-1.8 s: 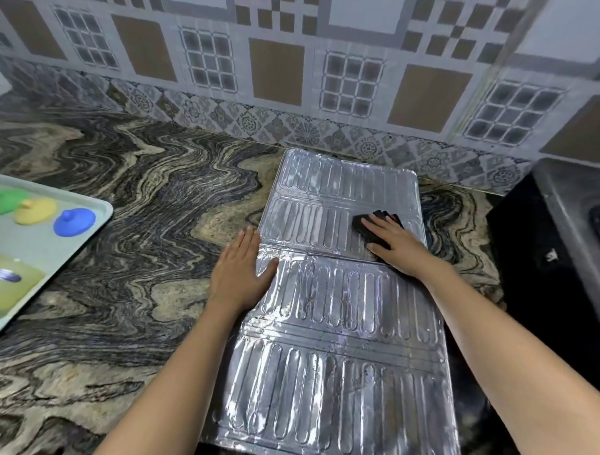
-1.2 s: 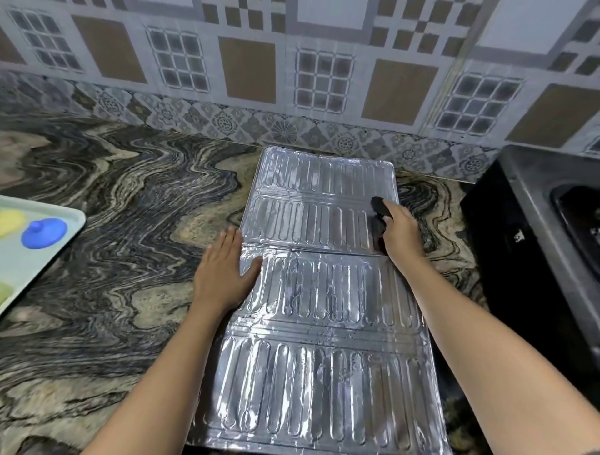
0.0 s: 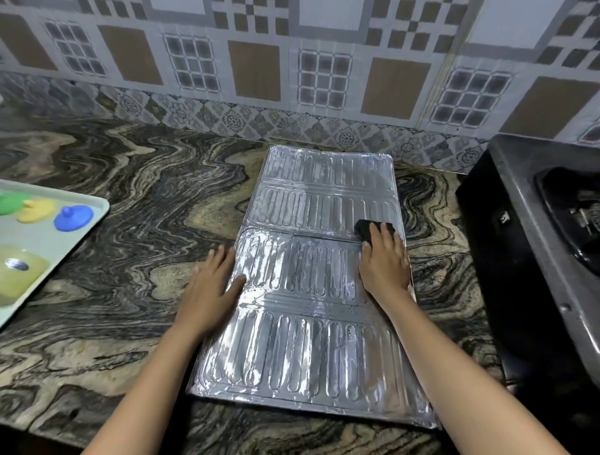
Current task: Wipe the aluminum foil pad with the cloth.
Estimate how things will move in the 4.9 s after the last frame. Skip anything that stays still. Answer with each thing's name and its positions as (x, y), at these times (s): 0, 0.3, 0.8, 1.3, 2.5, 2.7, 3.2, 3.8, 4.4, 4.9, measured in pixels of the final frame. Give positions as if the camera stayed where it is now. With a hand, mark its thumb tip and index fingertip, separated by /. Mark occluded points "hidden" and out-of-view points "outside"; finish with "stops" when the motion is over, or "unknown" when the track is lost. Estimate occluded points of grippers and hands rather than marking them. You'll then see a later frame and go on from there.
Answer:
black cloth with red trim: (373, 234) (361, 246) (335, 257) (304, 254) (351, 282) (373, 303) (326, 310) (236, 342) (377, 363) (283, 346)
left hand: (246, 275)/(232, 243) (243, 279)/(230, 251) (237, 294)/(225, 264) (227, 315)/(216, 282) (212, 339)/(202, 307) (213, 339)/(203, 307) (207, 358)/(206, 322) (202, 356)/(206, 322) (204, 360)/(206, 321) (228, 351)/(232, 312)
right hand: (368, 242)/(374, 223) (343, 257)/(361, 233) (322, 262)/(335, 238) (288, 261)/(306, 238) (347, 294)/(347, 265) (357, 318)/(370, 287) (299, 323)/(315, 290) (236, 364)/(230, 324) (343, 374)/(374, 346) (263, 384)/(268, 334)

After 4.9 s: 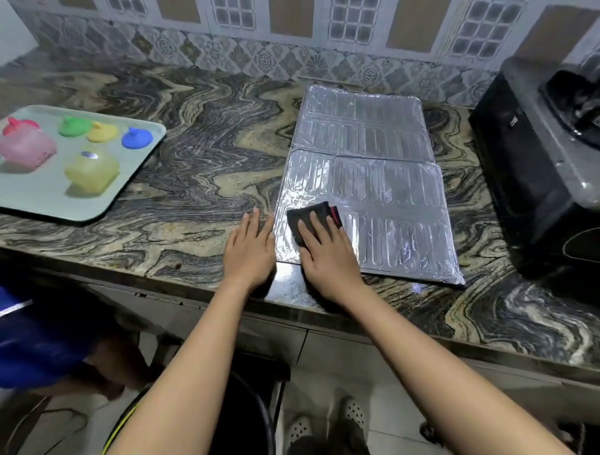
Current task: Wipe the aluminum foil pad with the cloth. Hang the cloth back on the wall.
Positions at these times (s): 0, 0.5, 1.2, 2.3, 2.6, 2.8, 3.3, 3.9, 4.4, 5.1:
black cloth with red trim: (312, 221) (363, 248) (368, 256) (397, 180) (424, 137) (448, 128) (447, 99) outside outside outside
left hand: (272, 232)/(270, 209) (247, 246)/(246, 226) (249, 245)/(247, 227) (386, 166)/(398, 134) (420, 123)/(437, 89) (445, 101)/(464, 80) (444, 57)/(460, 44) outside outside outside
right hand: (300, 246)/(300, 217) (359, 267)/(358, 244) (359, 240)/(359, 237) (419, 116)/(417, 114) (470, 80)/(472, 80) (497, 63)/(504, 56) (483, 61)/(476, 50) outside outside outside

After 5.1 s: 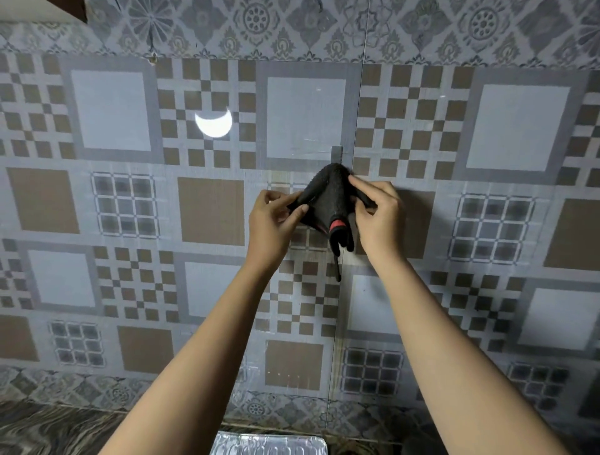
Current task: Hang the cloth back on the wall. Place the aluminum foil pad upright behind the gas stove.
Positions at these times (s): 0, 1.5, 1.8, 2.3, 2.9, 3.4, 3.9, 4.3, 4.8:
folding aluminum foil pad: (270, 446) (270, 446) (270, 446) (270, 446) outside outside outside outside outside
left hand: (305, 203)/(299, 188) (230, 278)/(218, 256) outside outside outside outside outside outside outside
right hand: (356, 196)/(352, 171) (282, 240)/(277, 210) outside/(142, 447) outside outside outside (119, 452)/(116, 453) (176, 426)/(162, 410) (183, 392)/(178, 378)

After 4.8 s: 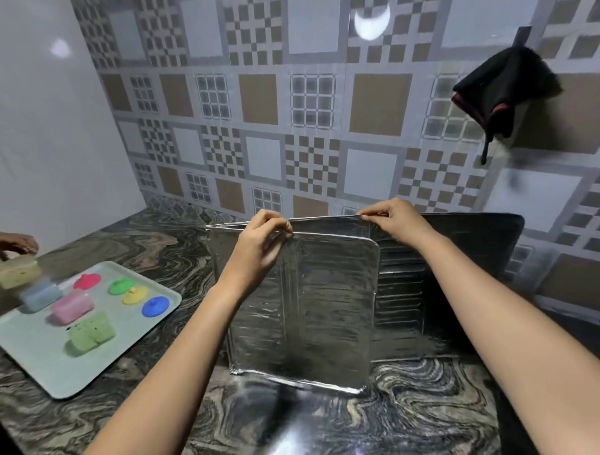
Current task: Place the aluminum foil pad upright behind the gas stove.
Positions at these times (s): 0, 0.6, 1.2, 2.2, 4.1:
folding aluminum foil pad: (347, 296) (341, 262) (344, 258) (469, 267) outside
left hand: (286, 233)/(287, 231) (255, 228)/(250, 233) (243, 223)/(223, 200) (378, 221)/(371, 197) (557, 220)/(548, 203)
right hand: (363, 218)/(356, 213) (359, 207)/(354, 203) (397, 198)/(387, 196) (519, 219)/(513, 208) outside

